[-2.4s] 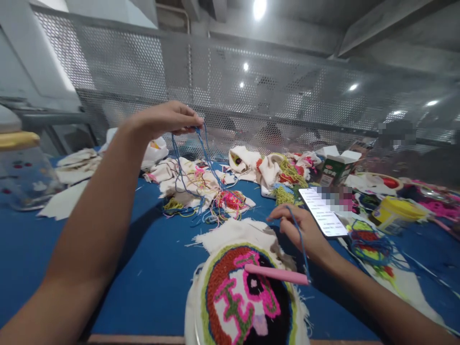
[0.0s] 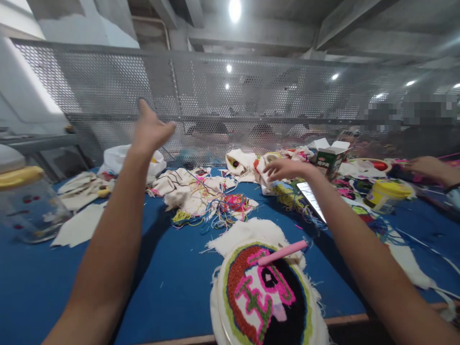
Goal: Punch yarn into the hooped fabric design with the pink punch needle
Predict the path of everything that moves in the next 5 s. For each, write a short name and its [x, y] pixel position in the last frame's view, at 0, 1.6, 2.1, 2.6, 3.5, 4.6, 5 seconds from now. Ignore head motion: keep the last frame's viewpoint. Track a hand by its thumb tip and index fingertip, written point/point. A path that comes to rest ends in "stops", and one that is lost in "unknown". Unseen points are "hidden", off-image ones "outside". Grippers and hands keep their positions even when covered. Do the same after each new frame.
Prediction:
pink punch needle: [282, 253] [282, 253] [282, 253] [282, 253] [275, 243] [282, 249] [282, 253]
embroidery hoop with fabric design: [263, 299] [263, 299] [263, 299] [263, 299] [258, 271] [256, 258] [263, 269]
blue yarn strand: [212, 158] hidden [231, 153] [236, 181] [210, 194] stops

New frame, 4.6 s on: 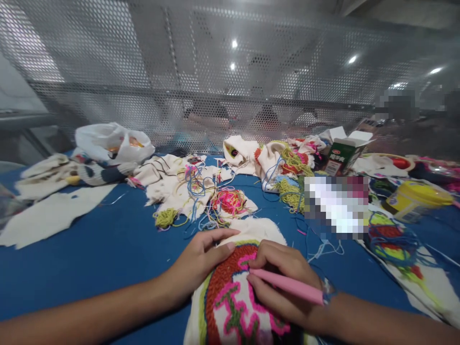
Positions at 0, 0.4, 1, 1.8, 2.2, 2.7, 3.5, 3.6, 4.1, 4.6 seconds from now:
pink punch needle: [287, 285] [280, 281] [277, 250] [262, 235] [267, 240] [270, 237] [293, 232] [295, 228] [295, 228] [277, 239]
embroidery hoop with fabric design: [248, 302] [254, 318] [251, 327] [241, 312] [243, 307] [243, 313] [243, 310] [243, 310] [243, 310] [242, 313]
left hand: [240, 244]/[243, 235] [242, 246]/[246, 235] [239, 249]/[243, 235] [233, 242]/[235, 233] [232, 242]/[236, 233] [232, 244]/[236, 232] [235, 253]/[236, 233] stops
right hand: [253, 279]/[258, 281] [253, 280]/[253, 281] [260, 278]/[264, 269] [236, 252]/[246, 267] [243, 256]/[248, 267] [238, 258]/[247, 263] [259, 245]/[275, 259] [261, 241]/[276, 256] [264, 239]/[277, 254] [241, 250]/[259, 268]

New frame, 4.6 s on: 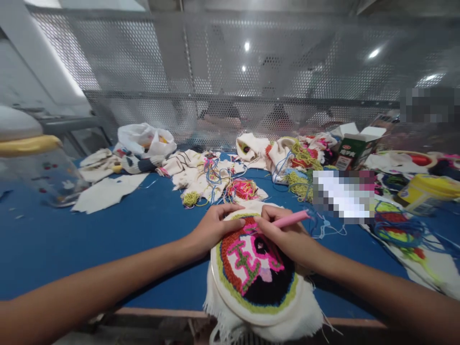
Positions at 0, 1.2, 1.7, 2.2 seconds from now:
pink punch needle: [286, 221] [261, 198] [273, 198] [278, 197]
embroidery hoop with fabric design: [256, 263] [244, 226] [245, 232] [245, 231]
left hand: [248, 223]/[249, 213] [235, 193]/[234, 193] [238, 204]/[241, 199] [237, 205]/[241, 202]
right hand: [255, 219]/[270, 232] [243, 199]/[247, 204] [248, 197]/[256, 207] [252, 186]/[257, 203]

